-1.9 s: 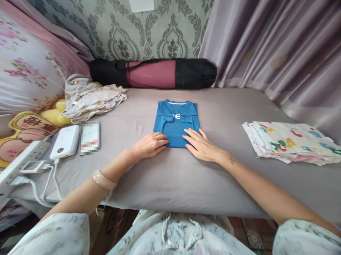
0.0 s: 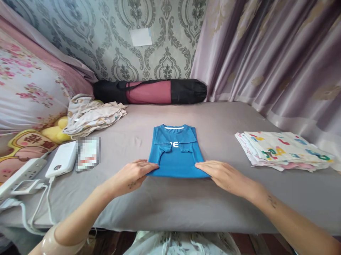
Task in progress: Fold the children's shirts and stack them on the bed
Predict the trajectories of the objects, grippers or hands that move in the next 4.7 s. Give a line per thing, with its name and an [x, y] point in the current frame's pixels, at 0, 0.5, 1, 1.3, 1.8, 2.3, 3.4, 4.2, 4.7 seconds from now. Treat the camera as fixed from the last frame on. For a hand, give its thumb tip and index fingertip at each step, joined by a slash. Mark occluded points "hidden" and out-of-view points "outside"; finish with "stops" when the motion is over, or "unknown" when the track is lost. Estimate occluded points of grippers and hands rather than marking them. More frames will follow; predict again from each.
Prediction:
blue children's shirt: [176, 152] [176, 141] [175, 136] stops
left hand: [147, 172]/[160, 167] [155, 135]/[157, 137] [156, 127]/[157, 128] [157, 126]/[157, 128] [157, 127]/[155, 128] [158, 124]/[155, 125] [173, 132]/[171, 126] [167, 130]/[163, 125] [168, 131]/[162, 125]
right hand: [212, 171]/[194, 168] [195, 136]/[194, 139] [194, 126]/[193, 129] [193, 126]/[193, 127] [193, 127]/[195, 128] [195, 124]/[196, 126] [175, 133]/[173, 127] [184, 129]/[187, 123] [182, 130]/[185, 123]

